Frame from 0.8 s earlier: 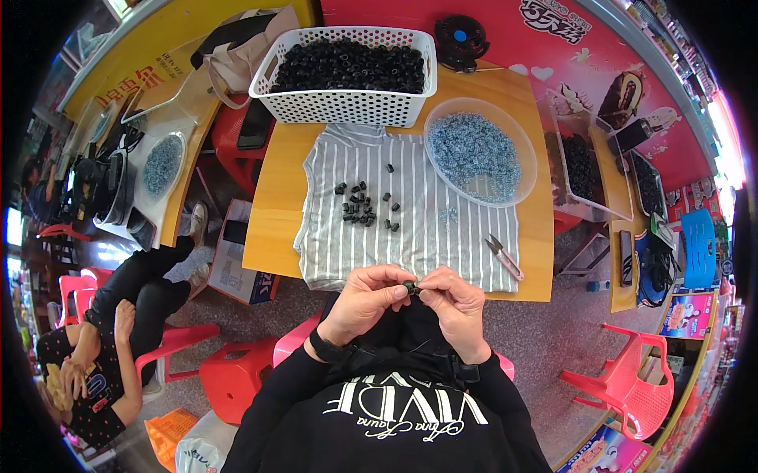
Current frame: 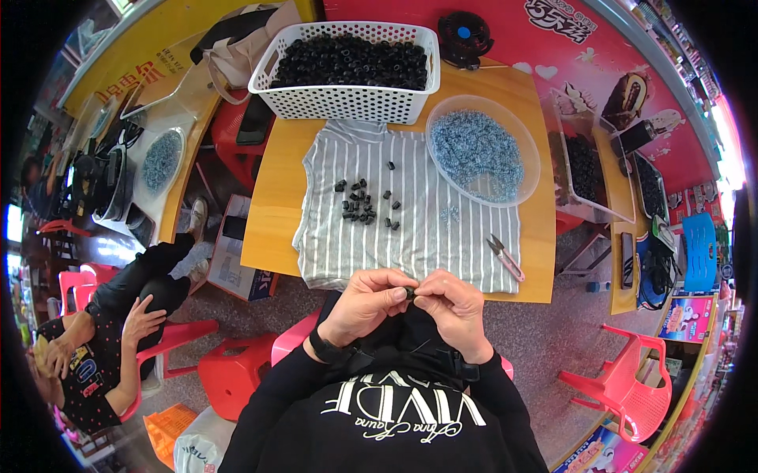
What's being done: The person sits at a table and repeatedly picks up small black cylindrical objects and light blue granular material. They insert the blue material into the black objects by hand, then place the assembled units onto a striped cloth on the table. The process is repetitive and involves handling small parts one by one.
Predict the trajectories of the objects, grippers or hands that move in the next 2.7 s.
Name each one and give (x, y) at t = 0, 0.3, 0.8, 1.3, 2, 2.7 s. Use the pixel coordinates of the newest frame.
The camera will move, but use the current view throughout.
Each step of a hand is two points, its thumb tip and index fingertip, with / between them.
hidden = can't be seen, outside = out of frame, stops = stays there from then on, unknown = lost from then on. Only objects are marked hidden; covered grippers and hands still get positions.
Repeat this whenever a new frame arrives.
small black cylindrical part: (410, 293) (410, 299) (408, 325) hidden hidden hidden
left hand: (401, 292)/(414, 284) (404, 299)/(416, 283) (406, 324)/(430, 290) (411, 311)/(433, 282) (415, 267)/(419, 262) (414, 257)/(417, 254)
right hand: (415, 301)/(417, 296) (415, 308)/(411, 289) (410, 337)/(407, 320) (418, 321)/(415, 304) (422, 287)/(422, 261) (421, 281)/(419, 255)

